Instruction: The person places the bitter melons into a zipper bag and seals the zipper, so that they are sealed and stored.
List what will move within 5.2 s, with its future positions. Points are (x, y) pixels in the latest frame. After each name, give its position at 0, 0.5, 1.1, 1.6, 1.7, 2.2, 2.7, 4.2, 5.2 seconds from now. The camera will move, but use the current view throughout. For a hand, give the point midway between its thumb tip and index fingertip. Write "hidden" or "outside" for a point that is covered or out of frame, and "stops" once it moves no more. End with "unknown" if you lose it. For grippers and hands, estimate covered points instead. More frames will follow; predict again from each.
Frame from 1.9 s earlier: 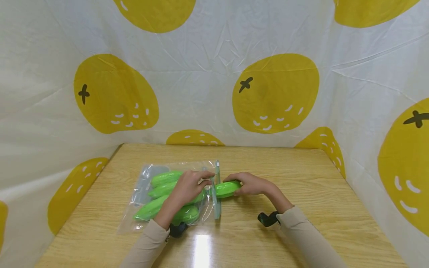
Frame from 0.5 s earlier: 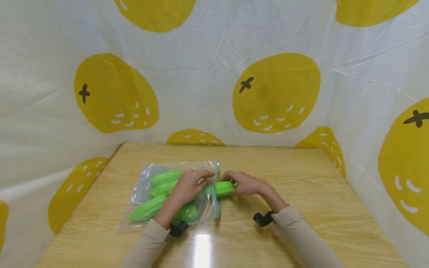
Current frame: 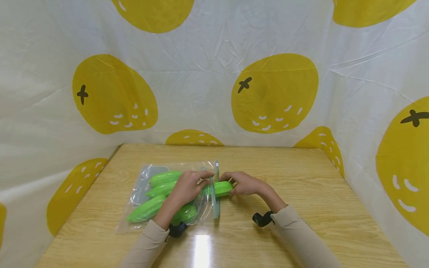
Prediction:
green bitter melon: (215, 190) (212, 190) (208, 191) (204, 192) (204, 192) (202, 194) (199, 195) hidden hidden
right hand: (228, 189) (226, 189) (221, 191) (219, 190) (219, 191) (218, 193) (216, 195) (236, 187) (236, 180)

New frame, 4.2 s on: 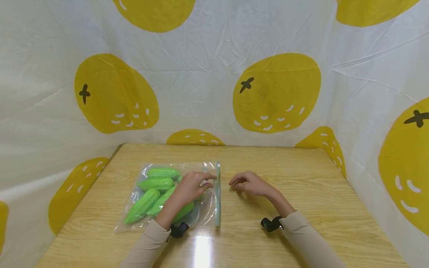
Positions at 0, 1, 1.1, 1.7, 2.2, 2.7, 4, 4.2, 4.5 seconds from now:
left hand: (220, 183) (221, 181) (220, 179) (219, 156) (218, 161) (220, 165) stops
right hand: (237, 187) (238, 180) (237, 178) (231, 167) (225, 166) (223, 168) (223, 171) stops

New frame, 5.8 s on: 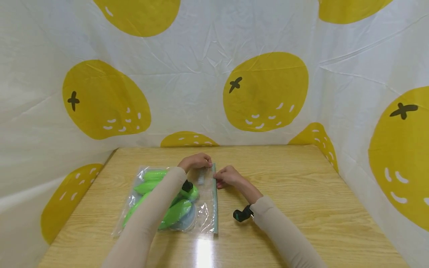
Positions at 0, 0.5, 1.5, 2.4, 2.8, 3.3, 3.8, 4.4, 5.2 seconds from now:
right hand: (218, 179) (218, 181) (218, 184) (218, 186) (218, 186) (218, 187) stops

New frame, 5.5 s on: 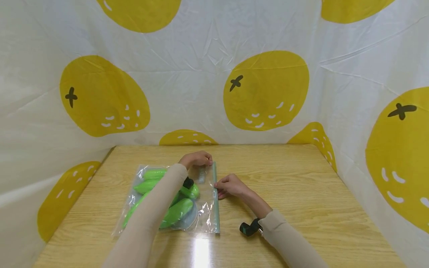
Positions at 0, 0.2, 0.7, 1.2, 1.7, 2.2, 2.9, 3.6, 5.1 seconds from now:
right hand: (218, 189) (218, 190) (218, 191) (219, 192) (219, 194) (219, 195) (219, 196) (220, 198) (220, 203)

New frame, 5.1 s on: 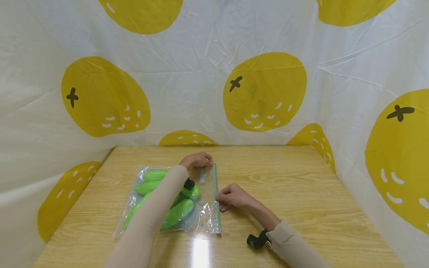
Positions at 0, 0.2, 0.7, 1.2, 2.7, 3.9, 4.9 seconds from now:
right hand: (220, 202) (220, 203) (220, 205) (220, 207) (221, 215) (222, 220) (224, 225)

